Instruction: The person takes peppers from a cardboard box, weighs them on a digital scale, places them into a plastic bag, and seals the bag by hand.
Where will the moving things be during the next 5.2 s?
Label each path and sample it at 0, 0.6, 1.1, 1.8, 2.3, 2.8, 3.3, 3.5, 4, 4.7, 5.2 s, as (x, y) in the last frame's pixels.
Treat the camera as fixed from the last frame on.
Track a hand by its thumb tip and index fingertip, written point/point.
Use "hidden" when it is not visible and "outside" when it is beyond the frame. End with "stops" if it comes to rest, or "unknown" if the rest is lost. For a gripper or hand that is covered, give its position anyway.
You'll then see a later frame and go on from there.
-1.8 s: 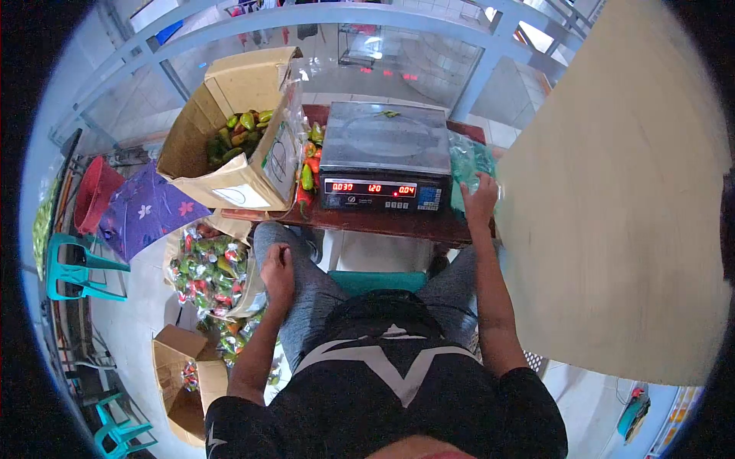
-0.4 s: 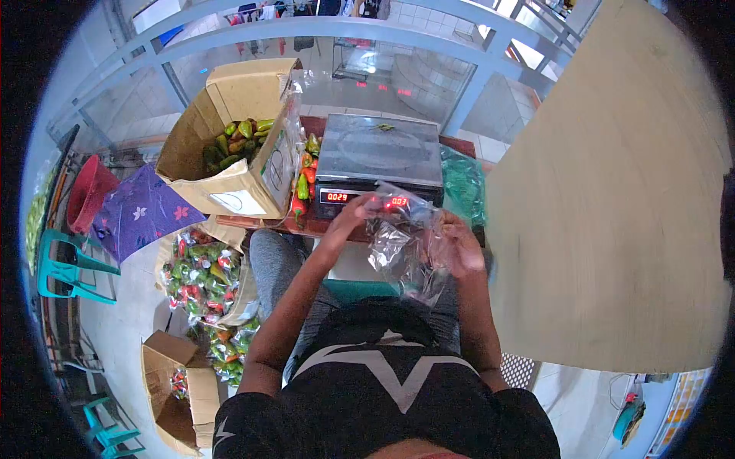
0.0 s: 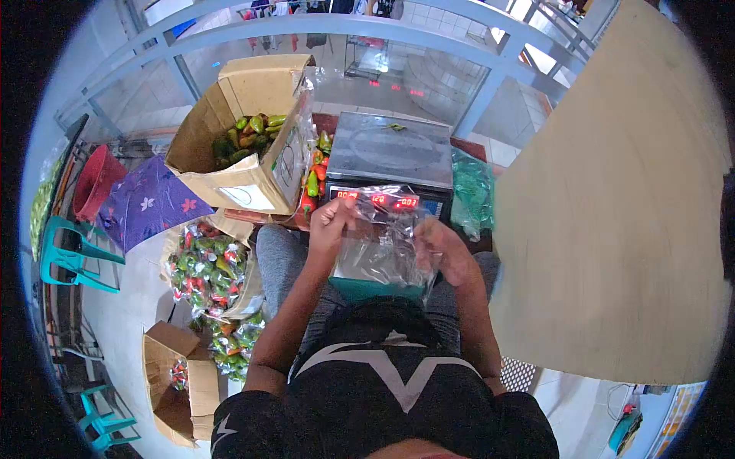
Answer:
clear plastic bag: (385, 239) (386, 220) (383, 262) (379, 249) (395, 273) (401, 253) (401, 250) (404, 258) (394, 256) (396, 248) (388, 238)
left hand: (348, 202)/(358, 213) (341, 202)/(345, 214) (385, 236)/(379, 240) (360, 219)/(364, 226) (395, 262)/(388, 257) (375, 243)/(372, 240) (380, 248)/(384, 245) (386, 257)/(385, 263) (368, 239)/(372, 251) (370, 249)/(374, 250) (371, 257)/(363, 247)
right hand: (431, 234)/(421, 235) (438, 229)/(441, 219) (387, 234)/(389, 227) (401, 252)/(406, 239) (405, 254)/(410, 248) (430, 241)/(424, 237) (435, 242)/(429, 242) (438, 236)/(432, 240) (418, 251)/(413, 250) (417, 247)/(421, 236) (416, 242)/(418, 236)

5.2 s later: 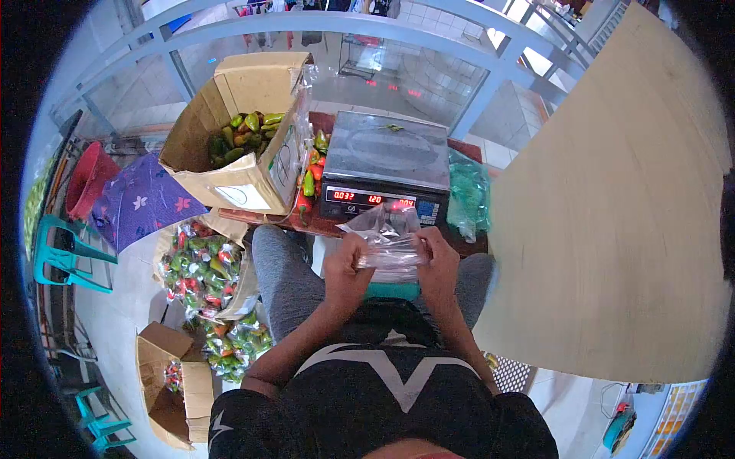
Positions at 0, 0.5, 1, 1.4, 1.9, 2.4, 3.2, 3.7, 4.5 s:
clear plastic bag: (388, 241) (378, 252) (387, 241) (386, 243) (384, 236) (374, 239) (376, 236) (397, 240) (433, 257)
long yellow-green pepper: hidden hidden hidden hidden hidden hidden hidden (250, 103) (406, 152)
left hand: (371, 260)/(364, 250) (351, 246)/(351, 226) (344, 256)/(346, 245) (208, 126)/(208, 121) (234, 182)/(228, 186) (241, 179)/(246, 174) (274, 171)/(275, 166) (253, 109)/(256, 100) (410, 164)/(411, 133)
right hand: (417, 245)/(418, 239) (398, 261)/(404, 250) (417, 240)/(419, 231) (405, 231)/(403, 227) (400, 225)/(400, 224) (387, 230)/(387, 226) (391, 228)/(390, 222) (414, 231)/(413, 228) (449, 254)/(451, 245)

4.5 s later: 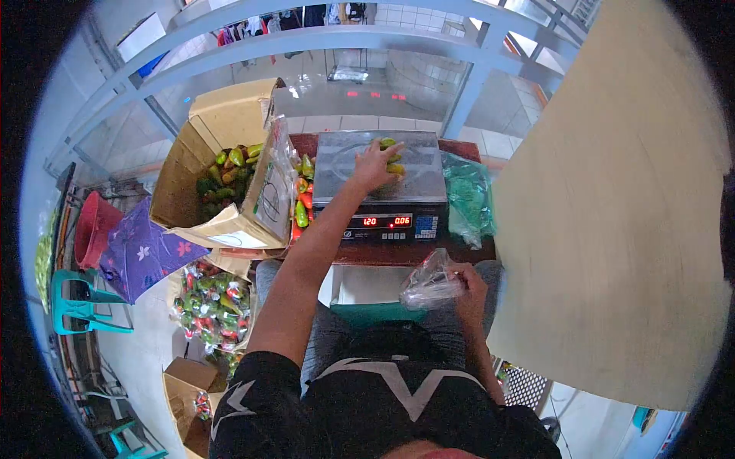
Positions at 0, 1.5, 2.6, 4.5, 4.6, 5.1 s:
clear plastic bag: (432, 282) (423, 280) (423, 280) (383, 284) stops
long yellow-green pepper: (394, 169) (385, 184) stops
left hand: (400, 180)/(396, 147) (415, 181)/(412, 152) (408, 191)/(415, 163) (242, 199)/(251, 192) (245, 199)/(255, 193) (235, 192)/(246, 190)
right hand: (449, 277)/(450, 268) (441, 270)/(442, 265) (441, 272)/(441, 265) (402, 278)/(397, 267) stops

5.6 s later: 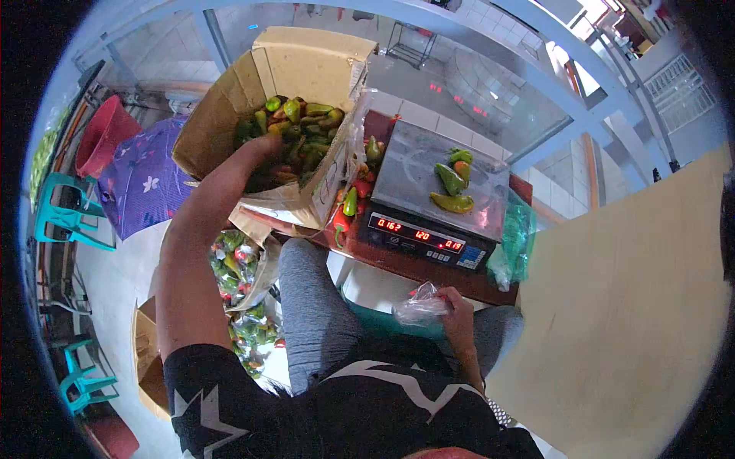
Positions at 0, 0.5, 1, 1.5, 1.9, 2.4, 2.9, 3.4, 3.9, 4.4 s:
clear plastic bag: (420, 306) (414, 303) (416, 304) (425, 314) (438, 325) (443, 330) (420, 322) (403, 319) (418, 321) (417, 316)
small red pepper: hidden hidden hidden (323, 72) (430, 175) (436, 184) stops
left hand: (285, 147)/(286, 149) (299, 172)/(308, 163) (298, 164)/(304, 162) (327, 86)/(333, 71) (432, 185)/(430, 171) (430, 230)/(429, 207) (408, 332)/(410, 313) (399, 325)/(394, 314) (419, 250)/(421, 241) (442, 224)/(444, 216)
right hand: (440, 306)/(440, 297) (434, 303)/(433, 292) (437, 304)/(435, 294) (445, 318)/(445, 304) (459, 330)/(461, 316) (462, 333)/(465, 321) (435, 321)/(437, 308) (421, 318)/(422, 306) (439, 322)/(439, 308) (436, 316)/(437, 303)

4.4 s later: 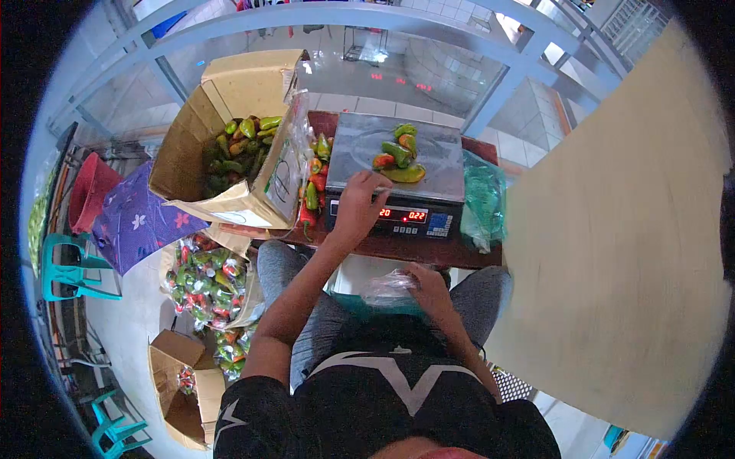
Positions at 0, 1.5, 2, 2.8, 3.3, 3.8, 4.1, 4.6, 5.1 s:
clear plastic bag: (388, 288) (391, 290) (378, 292) (379, 286) (379, 282) (382, 295) (397, 297) stops
small green pepper: (404, 131) (403, 123) (254, 112) (254, 128) hidden hidden hidden hidden hidden
slim light green pepper: hidden hidden hidden hidden (248, 126) (380, 113) (396, 137) stops
left hand: (384, 191)/(384, 183) (404, 129)/(403, 114) (254, 101)/(250, 101) (242, 158)/(239, 158) (239, 129)/(236, 119) (371, 120)/(374, 105) (389, 140)/(388, 128) (385, 139)/(385, 127) (386, 138)/(381, 131)
right hand: (408, 285)/(405, 271) (413, 287)/(409, 273) (399, 287)/(394, 274) (398, 284)/(395, 268) (399, 280)/(396, 266) (405, 293)/(403, 278) (418, 298)/(416, 283) (421, 300)/(419, 284) (424, 300)/(423, 282)

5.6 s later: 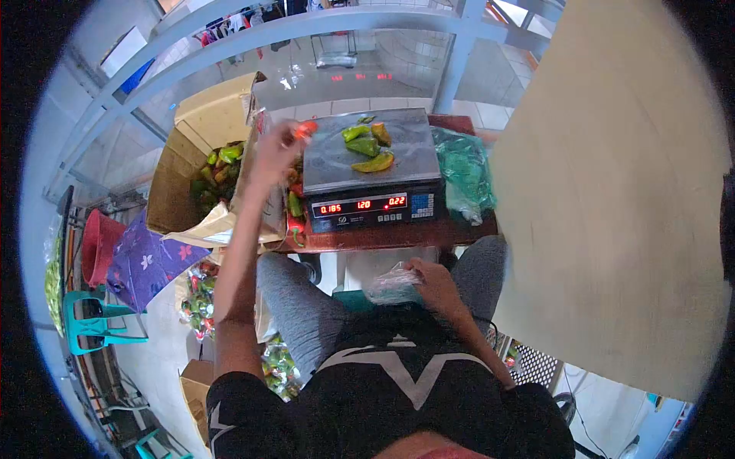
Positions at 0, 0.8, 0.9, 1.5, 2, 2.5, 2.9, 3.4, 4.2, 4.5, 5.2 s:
clear plastic bag: (392, 286) (376, 296) (378, 296) (376, 295) (376, 295) (387, 296) (387, 295) (391, 293) (368, 281) (361, 274) (371, 279)
small red pepper: (305, 130) (236, 143) (235, 141) (242, 148) hidden hidden hidden hidden hidden hidden hidden
left hand: (306, 141)/(300, 132) (239, 147)/(228, 147) (237, 145)/(229, 147) (242, 147)/(235, 150) (238, 157)/(233, 163) (237, 156)/(234, 155) (294, 138)/(296, 126) (369, 177)/(363, 168) (223, 191)/(225, 187) (237, 216)/(239, 211) (230, 177)/(231, 174)
right hand: (414, 283)/(408, 267) (402, 290)/(394, 277) (403, 291)/(394, 276) (398, 290)/(391, 276) (397, 289)/(389, 276) (411, 294)/(402, 278) (411, 291)/(403, 276) (412, 288)/(404, 273) (386, 274)/(379, 262) (380, 266)/(372, 254) (392, 272)/(384, 261)

